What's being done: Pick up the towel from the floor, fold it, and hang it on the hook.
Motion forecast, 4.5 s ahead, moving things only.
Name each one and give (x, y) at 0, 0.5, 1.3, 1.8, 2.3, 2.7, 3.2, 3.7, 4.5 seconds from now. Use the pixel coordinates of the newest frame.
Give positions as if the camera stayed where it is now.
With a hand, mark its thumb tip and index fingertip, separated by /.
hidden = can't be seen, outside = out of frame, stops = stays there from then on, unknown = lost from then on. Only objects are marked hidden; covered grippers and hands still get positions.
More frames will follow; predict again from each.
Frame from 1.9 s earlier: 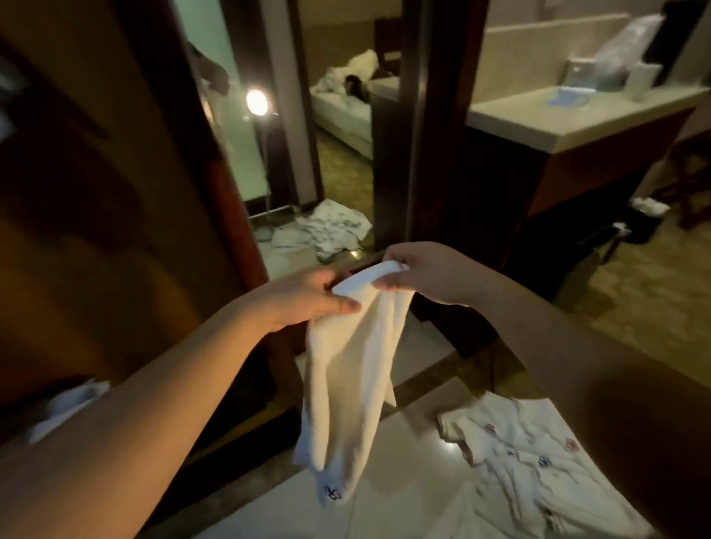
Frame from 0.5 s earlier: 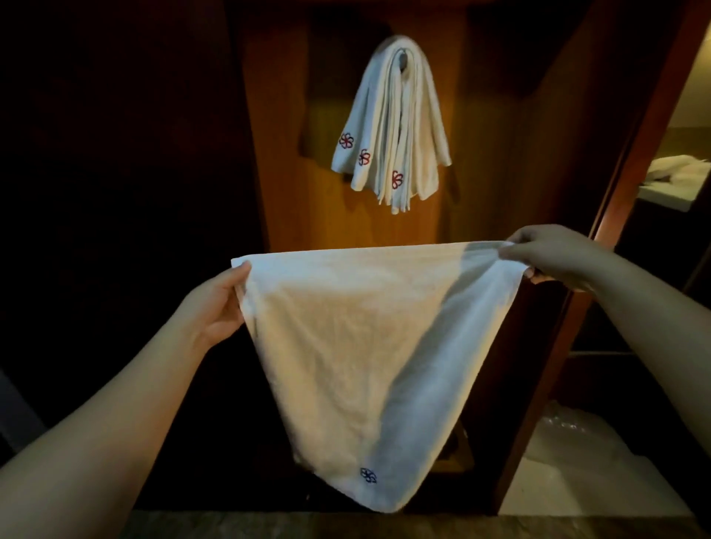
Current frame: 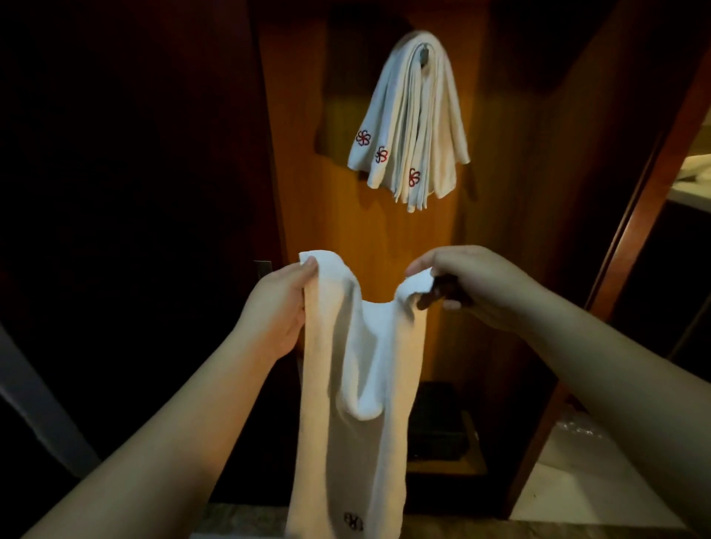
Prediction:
white hand towel with flower emblem: (361, 417) (394, 397) (397, 382) (350, 393) (360, 378) (384, 379) (407, 406) (401, 426) (412, 446)
left hand: (312, 260)/(331, 266) (374, 258)/(399, 253) (390, 252)/(406, 252) (344, 250)/(358, 253) (305, 258)/(319, 261) (320, 267)/(332, 269) (342, 295)/(356, 293) (355, 323)/(370, 324) (364, 390)/(378, 391)
right hand: (418, 266)/(403, 274) (376, 259)/(380, 271) (394, 256)/(397, 273) (412, 345)/(405, 332) (436, 285)/(440, 285) (452, 289)/(461, 290) (490, 303)/(483, 299) (478, 365)/(459, 360) (443, 389)/(433, 390)

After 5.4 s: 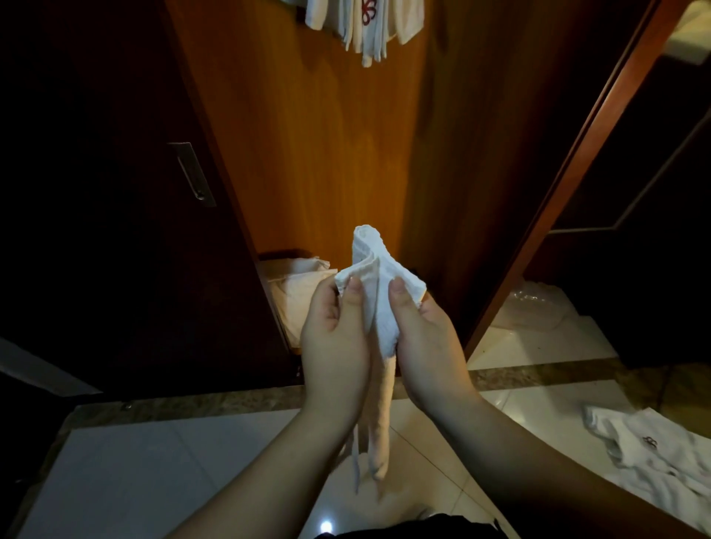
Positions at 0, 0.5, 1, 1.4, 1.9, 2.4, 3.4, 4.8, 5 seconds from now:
white hand towel with flower emblem: (380, 339) (397, 323) (396, 296) (404, 259) (382, 244) (394, 234) (399, 210) (418, 176) (413, 154)
left hand: (355, 278)/(372, 276) (380, 271)/(398, 255) (377, 207)/(384, 173) (400, 213)/(414, 198) (380, 133)/(371, 152) (391, 121)/(379, 135) (404, 87)/(392, 114) (371, 292)/(382, 271) (364, 243)/(365, 220)
right hand: (393, 280)/(369, 277) (409, 253)/(386, 255) (412, 155)/(399, 189) (436, 19)/(394, 67) (424, 243)/(427, 224) (415, 237)/(412, 238) (420, 253)/(397, 243) outside/(440, 24) outside

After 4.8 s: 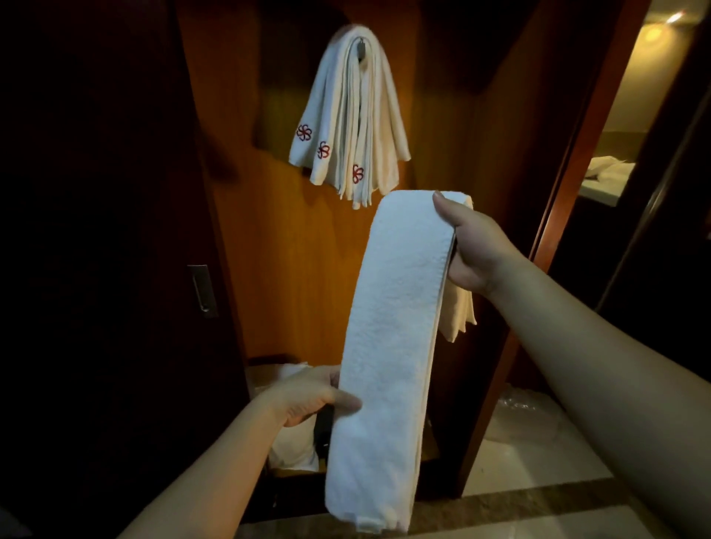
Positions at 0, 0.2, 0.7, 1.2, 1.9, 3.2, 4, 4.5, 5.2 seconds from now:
white hand towel with flower emblem: (398, 306) (393, 287) (353, 184) (356, 158) (367, 71) (347, 29) (354, 31) (356, 27) (361, 20)
left hand: (361, 406)/(370, 385) (354, 359)/(355, 337) (395, 245)/(396, 233) (304, 181)/(321, 187) (309, 56)/(319, 73) (314, 9)/(309, 27) (333, 72)/(352, 85) unknown
right hand: (430, 197)/(407, 208) (426, 182)/(408, 193) (366, 123)/(360, 147) (394, 118)/(392, 132) (436, 58)/(425, 103) (384, 13)/(382, 40) (384, 84)/(371, 91) unknown

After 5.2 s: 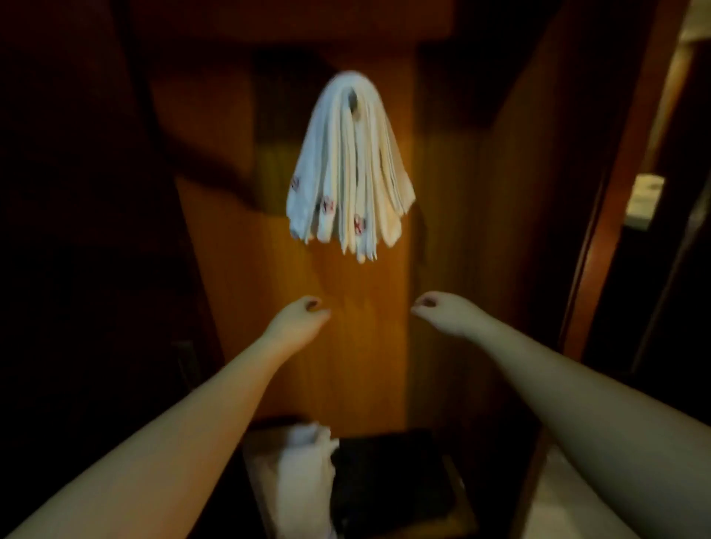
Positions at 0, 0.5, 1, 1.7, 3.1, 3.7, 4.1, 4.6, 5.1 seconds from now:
left hand: (328, 309)/(321, 297) (455, 532)/(445, 500) outside outside outside outside outside outside outside
right hand: (410, 307)/(412, 308) outside outside outside outside outside outside outside outside

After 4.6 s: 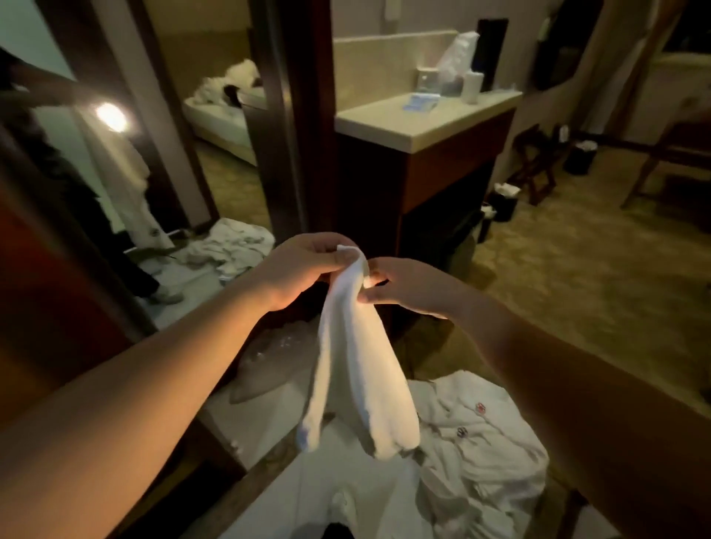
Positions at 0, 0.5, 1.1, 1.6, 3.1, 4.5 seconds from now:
white hand towel with flower emblem: (361, 356) (159, 396) outside outside hidden hidden
left hand: (359, 253)/(367, 259) outside unknown
right hand: (352, 295)/(350, 275) (205, 327)/(217, 302) outside unknown

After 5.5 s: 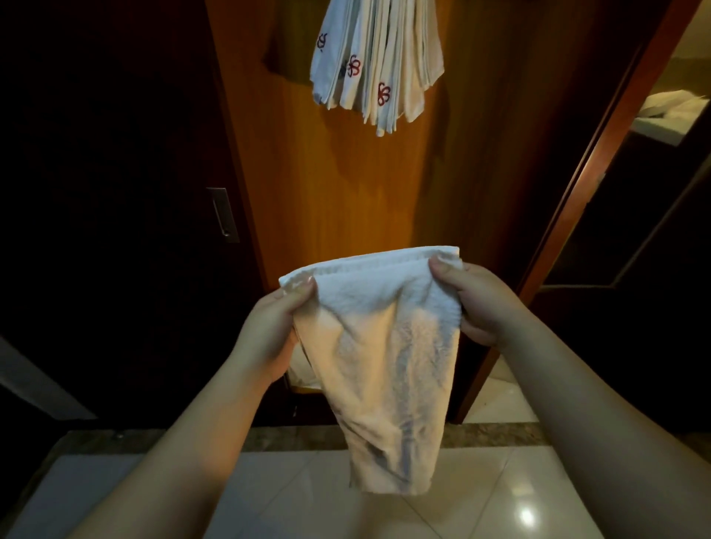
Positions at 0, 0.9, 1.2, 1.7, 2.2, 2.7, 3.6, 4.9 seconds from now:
white hand towel with flower emblem: (383, 367) (374, 394) (388, 383) (403, 370) (395, 373) (398, 323) (361, 291) (377, 270)
left hand: (314, 277)/(329, 281) (350, 328)/(364, 330) (386, 350)/(394, 343) (379, 342)/(408, 319) (377, 297)/(385, 271) (393, 237)/(409, 242) (362, 177)/(364, 174) (363, 133)/(378, 145)
right hand: (427, 259)/(410, 270) (392, 337)/(372, 337) (398, 332)/(369, 319) (413, 308)/(389, 304) (403, 254)/(382, 273) (454, 200)/(400, 212) (389, 291)/(399, 273) (381, 338)/(367, 313)

